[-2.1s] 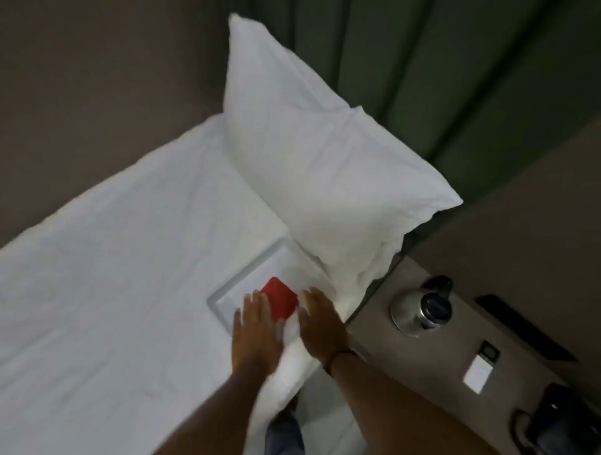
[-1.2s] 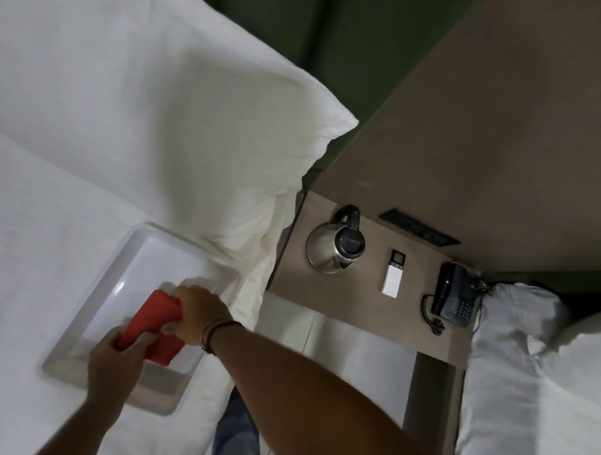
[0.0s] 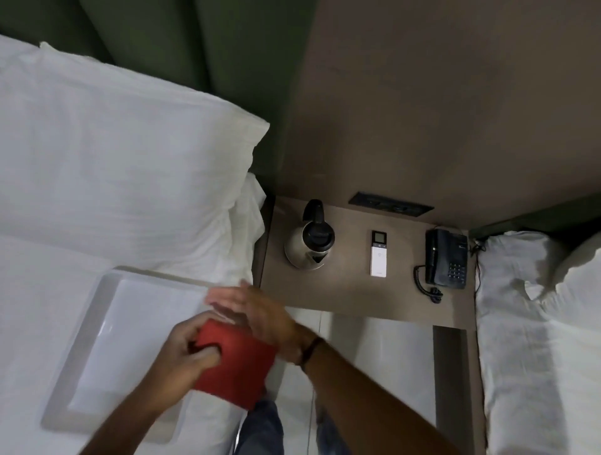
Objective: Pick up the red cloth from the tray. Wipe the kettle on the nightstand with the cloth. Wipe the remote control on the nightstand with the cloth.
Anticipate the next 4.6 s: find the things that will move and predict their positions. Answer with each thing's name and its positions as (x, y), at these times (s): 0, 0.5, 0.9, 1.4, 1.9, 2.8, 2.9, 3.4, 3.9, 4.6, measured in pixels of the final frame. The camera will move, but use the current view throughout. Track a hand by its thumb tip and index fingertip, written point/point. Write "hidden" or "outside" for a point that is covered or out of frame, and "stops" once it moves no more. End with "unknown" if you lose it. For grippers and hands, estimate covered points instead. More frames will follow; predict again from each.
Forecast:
red cloth: (235, 362) (361, 285) (339, 227) (329, 228) (350, 240) (325, 202) (327, 198) (355, 236) (416, 249) (392, 258)
left hand: (218, 359)/(233, 335) (356, 258)/(336, 241) (324, 262)/(321, 216) (319, 264)/(320, 218) (320, 266)/(319, 215) (321, 258)/(315, 233) (321, 258)/(315, 233) (323, 262)/(316, 233) (395, 285)/(368, 255) (382, 280)/(365, 254)
right hand: (230, 284)/(209, 294) (362, 274)/(355, 267) (335, 231)/(337, 218) (328, 226)/(324, 218) (350, 236)/(353, 227) (325, 195)/(320, 190) (326, 196)/(319, 190) (353, 231)/(347, 223) (411, 250)/(416, 239) (388, 260)/(384, 246)

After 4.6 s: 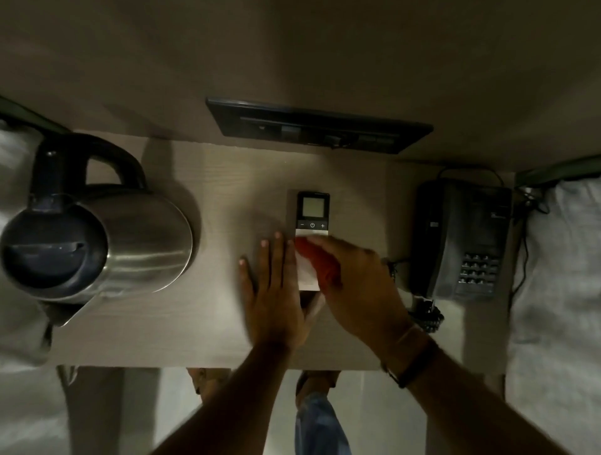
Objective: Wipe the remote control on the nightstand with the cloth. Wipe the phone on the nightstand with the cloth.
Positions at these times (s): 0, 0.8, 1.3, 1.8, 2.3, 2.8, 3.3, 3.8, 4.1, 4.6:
red cloth: (321, 263) (395, 354) (490, 181) (451, 295) (459, 235) (460, 302) (515, 211) (497, 210) (492, 207) (502, 227)
left hand: (321, 291)/(285, 241) (336, 302)/(285, 243) (466, 299)/(407, 234) (460, 287)/(420, 238) (449, 301)/(406, 244) (452, 280)/(405, 236) (458, 294)/(406, 237) (456, 292)/(404, 237) stops
right hand: (314, 267)/(306, 233) (392, 343)/(392, 315) (492, 190)/(488, 156) (442, 329)/(429, 286) (459, 264)/(445, 219) (451, 337)/(442, 296) (516, 229)/(527, 183) (500, 225)/(503, 182) (500, 222)/(497, 181) (506, 239)/(510, 199)

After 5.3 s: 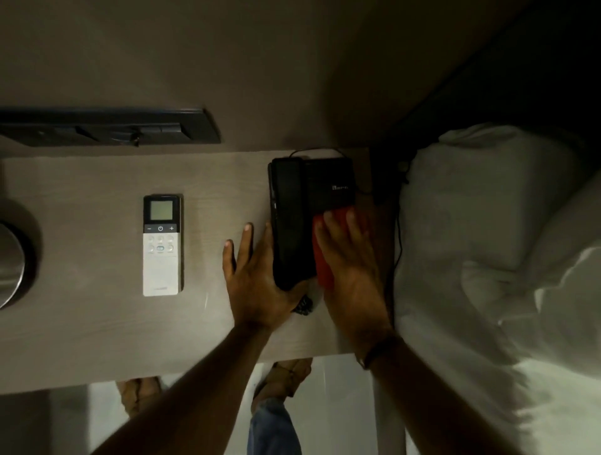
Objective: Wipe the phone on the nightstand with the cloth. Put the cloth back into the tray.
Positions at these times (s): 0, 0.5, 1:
red cloth: (333, 246) outside hidden
left hand: (313, 270)/(264, 224) (122, 420)/(207, 378) unknown
right hand: (326, 270)/(324, 223) outside/(227, 442) unknown

